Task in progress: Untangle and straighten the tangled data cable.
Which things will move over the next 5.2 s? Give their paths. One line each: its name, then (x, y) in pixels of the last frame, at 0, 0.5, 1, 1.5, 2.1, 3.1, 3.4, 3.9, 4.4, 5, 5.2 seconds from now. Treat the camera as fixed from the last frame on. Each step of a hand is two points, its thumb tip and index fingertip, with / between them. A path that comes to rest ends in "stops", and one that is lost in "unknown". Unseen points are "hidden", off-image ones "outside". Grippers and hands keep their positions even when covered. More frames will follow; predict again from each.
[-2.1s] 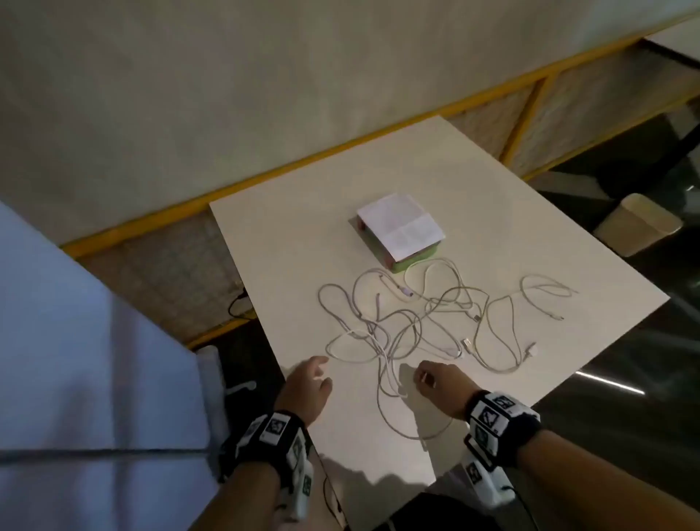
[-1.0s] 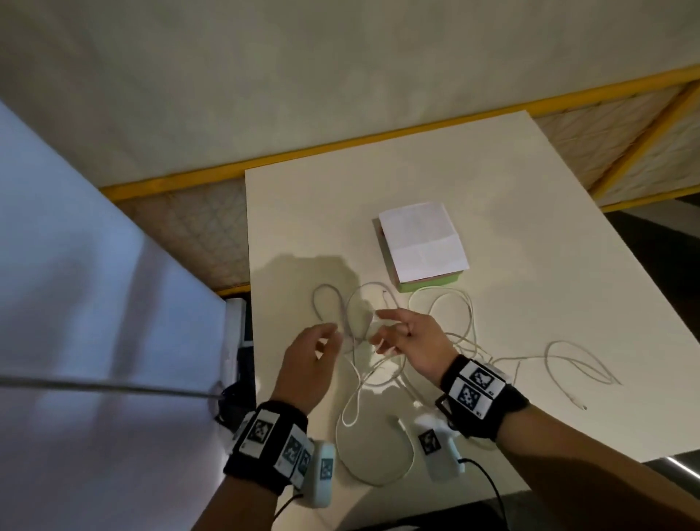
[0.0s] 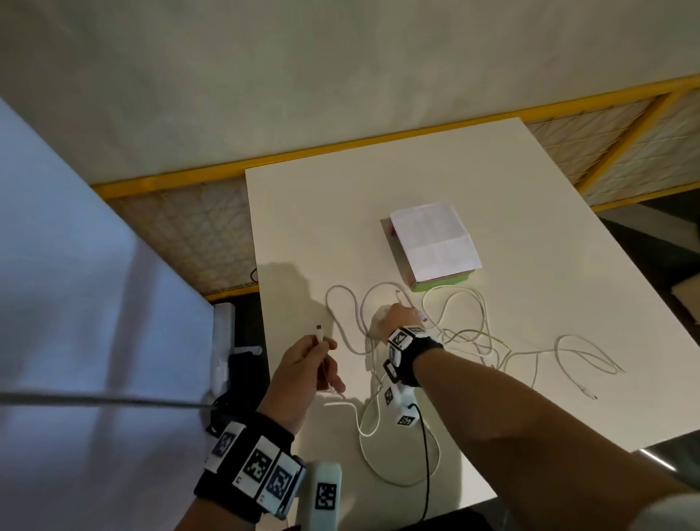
bunch of white data cables: (421, 345) (388, 344) (401, 342) (386, 328) (389, 331) (442, 329) (360, 335) (396, 335) (429, 349) (409, 322) (415, 328)
left hand: (321, 344)/(335, 348) (343, 270)/(357, 282) (363, 225)/(387, 242) (315, 241)/(340, 248) (178, 285)/(193, 295) (231, 265)/(244, 282) (80, 279)/(64, 310) (334, 300)/(310, 285) (383, 300)/(353, 323) (290, 262)/(279, 270) (365, 275)/(350, 310)
right hand: (379, 324)/(382, 322) (401, 251)/(415, 248) (395, 288)/(395, 261) (339, 313)/(339, 324) (473, 297)/(468, 309) (288, 361)/(291, 293) (331, 331)/(342, 338) (364, 298)/(369, 310) (385, 312)/(392, 320) (435, 282)/(448, 301) (428, 282)/(437, 291)

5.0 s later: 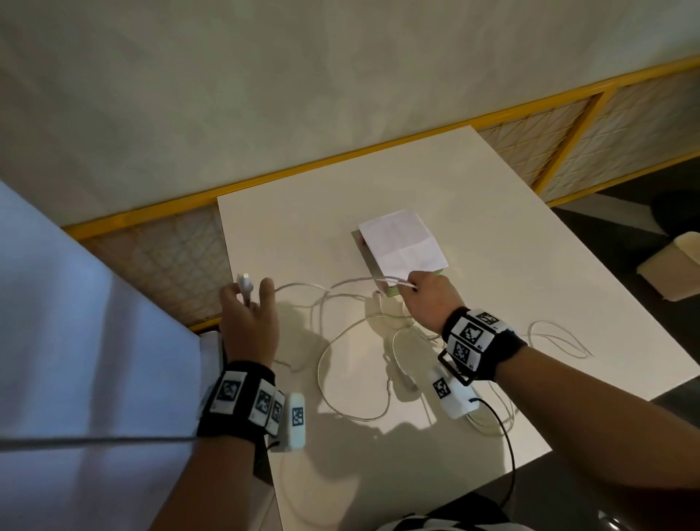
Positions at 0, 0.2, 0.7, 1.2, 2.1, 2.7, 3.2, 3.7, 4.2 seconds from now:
bunch of white data cables: (377, 323) (383, 327) (390, 334) (418, 331) (441, 373) (415, 381) (365, 389) (375, 390) (391, 368)
left hand: (260, 279)/(251, 288) (331, 283)/(320, 317) (331, 262)/(346, 282) (310, 286)/(332, 300) (186, 467)/(195, 485) (219, 413)/(226, 437) (267, 362)/(267, 386) (327, 328)/(340, 363) (206, 314)/(236, 324)
right hand: (402, 283)/(414, 300) (394, 284)/(402, 291) (369, 316)/(388, 328) (452, 314)/(480, 336) (584, 340)/(584, 325) (393, 385)/(377, 377) (360, 325)/(357, 321) (320, 321)/(307, 308) (395, 341)/(414, 346)

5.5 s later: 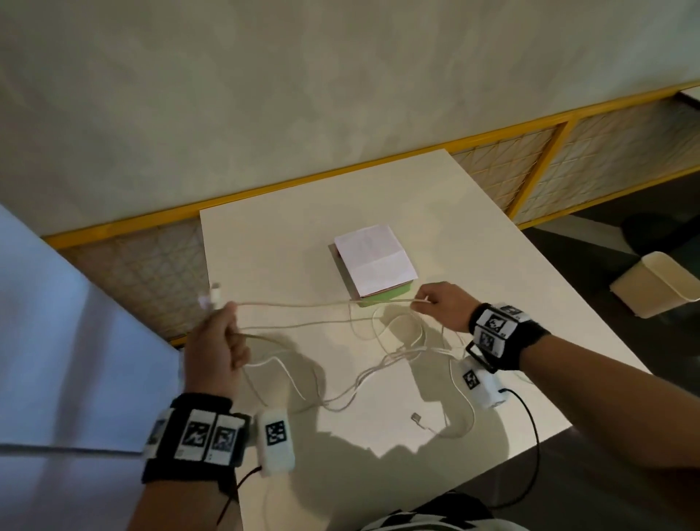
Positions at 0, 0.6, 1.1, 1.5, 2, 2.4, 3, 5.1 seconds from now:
bunch of white data cables: (377, 345) (388, 350) (394, 358) (382, 362) (367, 368) (354, 381) (350, 387) hidden
left hand: (237, 307)/(230, 330) (214, 342)/(225, 351) (114, 424)/(122, 442) unknown
right hand: (410, 306)/(420, 311) (487, 308)/(505, 320) (538, 365)/(556, 383) (515, 330)/(520, 323) (386, 322)/(388, 323) (360, 334)/(358, 331) (319, 346)/(315, 350) (525, 360)/(519, 346)

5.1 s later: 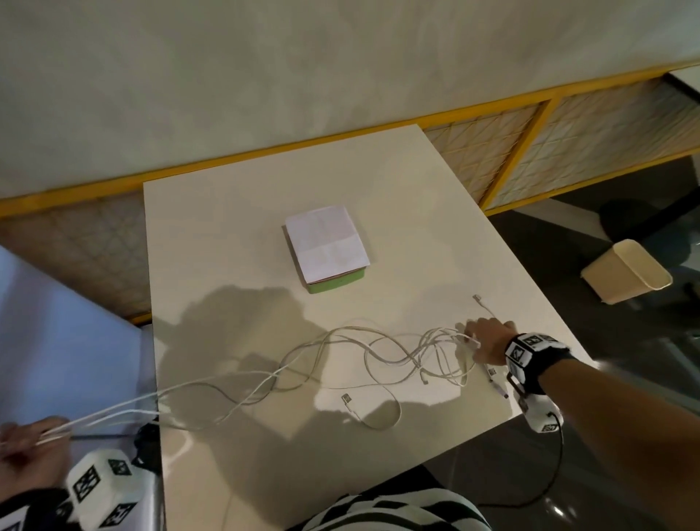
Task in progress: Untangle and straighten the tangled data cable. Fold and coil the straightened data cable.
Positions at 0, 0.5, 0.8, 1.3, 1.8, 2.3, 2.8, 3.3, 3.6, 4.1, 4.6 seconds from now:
bunch of white data cables: hidden hidden hidden (313, 357) (277, 369) (241, 385) (255, 361) (276, 350) (258, 358) (206, 365) (236, 344)
right hand: (472, 353)/(469, 338) (429, 316)/(422, 321) (428, 330)/(424, 326) (431, 344)/(435, 342) (337, 291)/(328, 302) (208, 382)/(205, 380) (367, 315)/(377, 320) (421, 311)/(431, 311) (378, 314)/(375, 280) (151, 363)/(150, 351) (219, 345)/(252, 361)

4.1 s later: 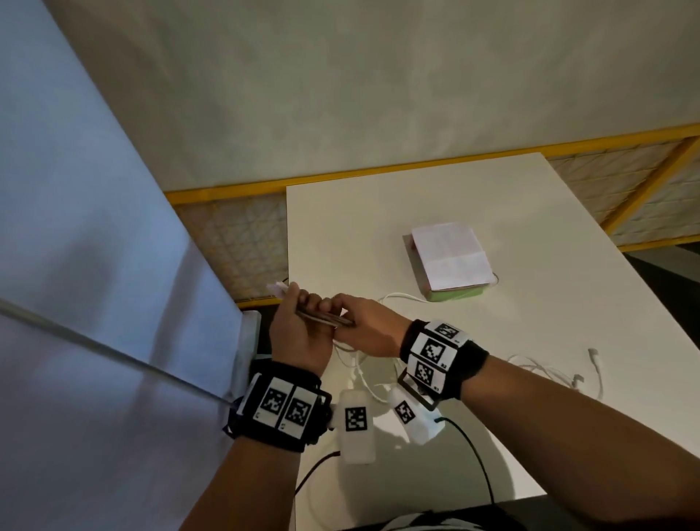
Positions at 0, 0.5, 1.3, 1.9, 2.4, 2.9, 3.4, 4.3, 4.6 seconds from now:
bunch of white data cables: (377, 339) (401, 327) (417, 310) (419, 326) (402, 324) (405, 323) (401, 323) (399, 305) (399, 295)
left hand: (297, 283)/(303, 303) (288, 287)/(282, 308) (319, 295)/(345, 321) (390, 302)/(406, 320) (330, 271)/(332, 288) (299, 280)/(301, 296) (267, 289)/(258, 306) (425, 290)/(431, 327) (436, 282)/(454, 297)
right hand: (334, 329)/(330, 320) (381, 326)/(412, 345) (390, 302)/(410, 324) (389, 319)/(400, 328) (396, 327)/(416, 343) (430, 322)/(448, 342) (485, 321)/(498, 344) (461, 301)/(464, 314) (442, 299)/(443, 302)

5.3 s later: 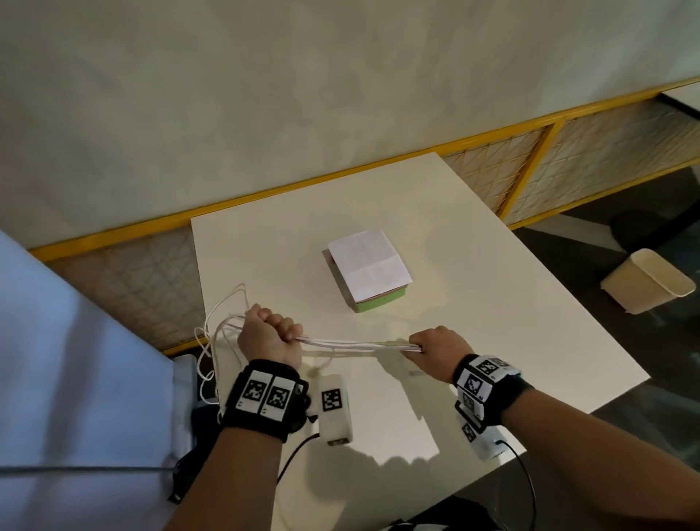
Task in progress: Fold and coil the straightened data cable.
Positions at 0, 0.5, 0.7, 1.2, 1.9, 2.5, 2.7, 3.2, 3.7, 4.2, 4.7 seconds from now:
bunch of white data cables: (323, 345) (333, 348) (332, 351) (315, 355) (310, 354) (337, 350) (343, 348) (338, 365) (331, 358) (335, 348) (345, 339)
left hand: (260, 311)/(261, 320) (265, 321)/(265, 332) (257, 321)/(258, 330) (263, 324)/(262, 333) (291, 322)/(296, 341) (226, 331)/(218, 345) (233, 332)/(228, 349) (265, 333)/(263, 359) (282, 328)/(280, 357) (282, 314)/(275, 349) (214, 337)/(210, 357)
right hand: (408, 349)/(428, 360) (444, 344)/(459, 353) (452, 354)/(469, 363) (446, 390)/(430, 337) (323, 361)/(346, 371) (429, 346)/(450, 360) (450, 339)/(463, 351) (432, 387)/(418, 326) (330, 378)/(318, 351) (340, 343)/(360, 348) (424, 324)/(436, 325)

